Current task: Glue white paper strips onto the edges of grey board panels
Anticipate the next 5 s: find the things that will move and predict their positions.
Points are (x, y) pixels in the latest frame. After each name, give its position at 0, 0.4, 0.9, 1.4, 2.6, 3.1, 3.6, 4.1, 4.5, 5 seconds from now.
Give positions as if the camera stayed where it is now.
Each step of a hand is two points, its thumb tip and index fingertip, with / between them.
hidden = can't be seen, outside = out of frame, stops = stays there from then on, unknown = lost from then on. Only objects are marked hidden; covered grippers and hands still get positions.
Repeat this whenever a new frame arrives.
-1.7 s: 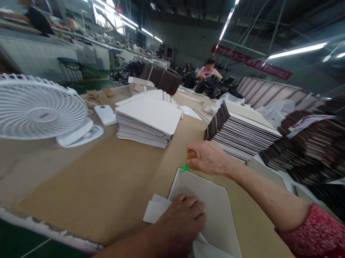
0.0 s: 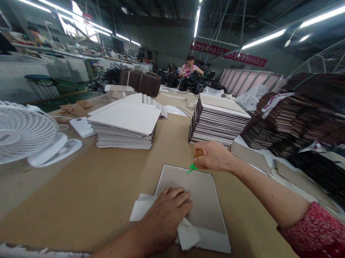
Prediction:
glue bottle with green nozzle: (198, 157) (220, 162) (234, 168) (258, 182) (249, 165) stops
bundle of white paper strips: (143, 209) (143, 209) (143, 209) (143, 207) hidden (184, 193) (179, 190) (134, 198) (130, 205) (135, 211)
single white paper strip: hidden hidden hidden hidden hidden hidden (194, 183) (199, 182) (214, 167) (186, 190)
right hand: (199, 158)/(199, 157) (219, 164)/(220, 164) (231, 167)/(233, 167) (263, 174)/(252, 174) (244, 181)/(244, 189) (203, 187)/(207, 203) (205, 179)/(206, 187) (232, 173)/(228, 170) (228, 166)/(225, 168) (184, 156)/(189, 165)

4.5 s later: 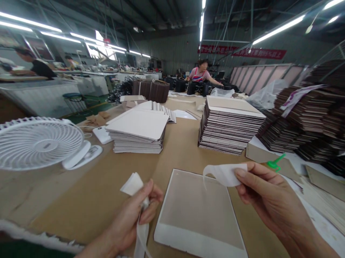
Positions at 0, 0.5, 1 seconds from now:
bundle of white paper strips: (140, 208) (144, 214) (147, 212)
single white paper strip: (222, 173) (189, 196) (171, 197)
left hand: (152, 180)/(156, 195) (154, 174)/(167, 172) (167, 193)/(176, 193)
right hand: (237, 172)/(235, 174) (186, 161)/(192, 171) (180, 161)/(187, 170)

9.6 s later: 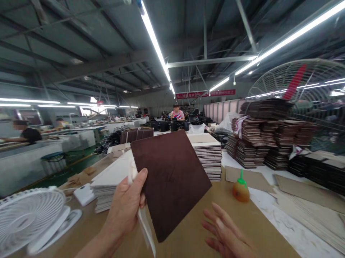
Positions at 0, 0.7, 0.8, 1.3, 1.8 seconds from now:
grey board panel with brown back: (170, 179) (197, 162) (198, 159) (198, 123) (198, 138)
bundle of white paper strips: (139, 204) (152, 182) (154, 178) (170, 136) (175, 148)
left hand: (146, 170)/(142, 184) (157, 161)/(157, 166) (162, 158)/(159, 164) (176, 126)/(174, 130) (182, 138)/(180, 141)
right hand: (221, 214)/(213, 203) (228, 171)/(221, 161) (228, 166)/(220, 157) (214, 120)/(212, 123) (212, 134)/(213, 134)

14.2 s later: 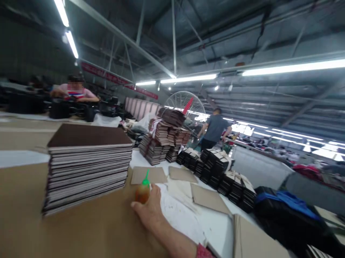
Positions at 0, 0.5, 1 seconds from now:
glue bottle with green nozzle: (143, 193) (147, 188) outside
right hand: (137, 206)/(151, 186) (142, 198)/(148, 188) outside/(76, 243)

